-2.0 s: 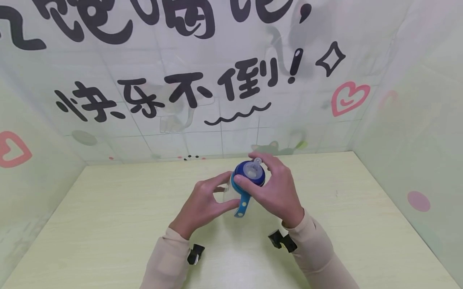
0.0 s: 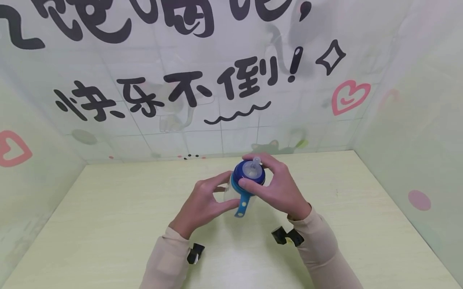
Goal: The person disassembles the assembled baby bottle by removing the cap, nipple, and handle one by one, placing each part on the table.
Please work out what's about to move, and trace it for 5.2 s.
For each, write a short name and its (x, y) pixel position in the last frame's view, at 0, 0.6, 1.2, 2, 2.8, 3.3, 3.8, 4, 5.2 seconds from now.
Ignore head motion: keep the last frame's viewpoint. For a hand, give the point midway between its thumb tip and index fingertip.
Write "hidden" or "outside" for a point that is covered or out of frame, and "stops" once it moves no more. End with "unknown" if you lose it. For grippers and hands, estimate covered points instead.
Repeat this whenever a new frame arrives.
dark blue collar with clear nipple: (250, 172) (250, 172) (250, 172) (246, 169) (247, 169) (248, 168) (256, 163) (265, 159) (285, 155)
right hand: (235, 171) (235, 171) (235, 166) (236, 166) (236, 169) (238, 167) (247, 163) (256, 158) (277, 153)

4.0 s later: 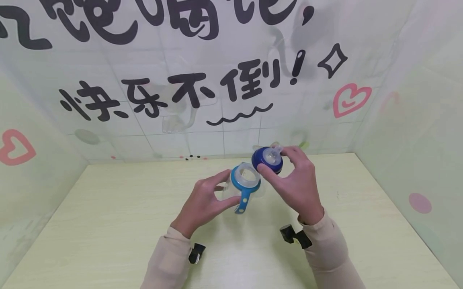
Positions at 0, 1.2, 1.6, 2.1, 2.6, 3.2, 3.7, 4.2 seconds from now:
dark blue collar with clear nipple: (268, 160) (286, 156) (283, 160) (281, 163) (278, 167) (276, 171) (275, 173) (274, 176)
right hand: (258, 159) (279, 154) (275, 157) (273, 160) (270, 165) (268, 170) (267, 173) (268, 176)

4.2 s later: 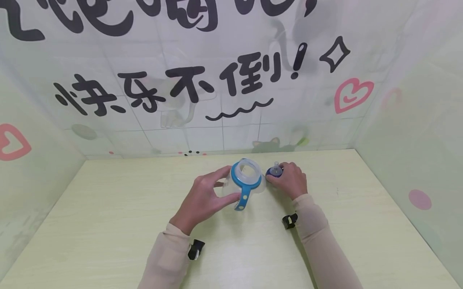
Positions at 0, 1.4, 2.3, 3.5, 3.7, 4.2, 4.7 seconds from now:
clear plastic baby bottle body: (237, 181) (237, 181) (237, 180) (233, 176) (232, 174) stops
dark blue collar with clear nipple: (274, 173) (275, 177) (275, 178) (282, 180) stops
light blue bottle handle ring: (245, 184) (246, 184) (245, 183) (240, 177) (238, 174) stops
left hand: (234, 182) (233, 182) (233, 182) (228, 177) (227, 175) stops
right hand: (267, 172) (268, 175) (268, 168) (258, 156) (255, 157) (244, 159) (233, 165)

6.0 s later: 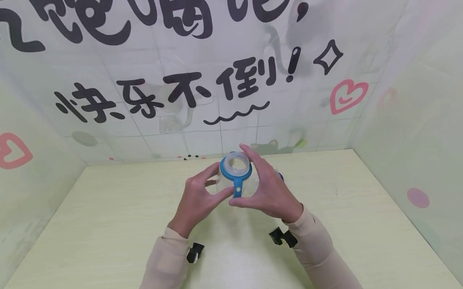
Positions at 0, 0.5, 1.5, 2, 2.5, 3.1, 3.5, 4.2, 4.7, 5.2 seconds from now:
light blue bottle handle ring: (237, 176) (241, 171) (264, 157) (274, 155) (279, 158) (279, 160) (280, 162) (285, 166) (286, 167) (287, 170)
right hand: (227, 173) (232, 170) (255, 156) (265, 153) (270, 156) (269, 158) (271, 160) (275, 164) (276, 166) (278, 168)

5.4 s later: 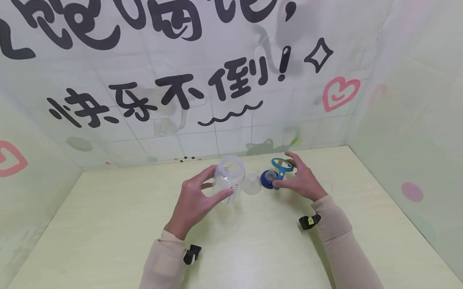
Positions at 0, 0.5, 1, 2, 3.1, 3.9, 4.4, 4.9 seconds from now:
clear plastic baby bottle body: (229, 177) (229, 178) (229, 177) (229, 177) (235, 180) (237, 182) (237, 186) (236, 189)
left hand: (223, 180) (222, 180) (222, 180) (222, 180) (227, 181) (228, 181) (227, 185) (227, 188)
right hand: (272, 168) (274, 170) (273, 171) (273, 174) (242, 170) (233, 177) (231, 182) (231, 186)

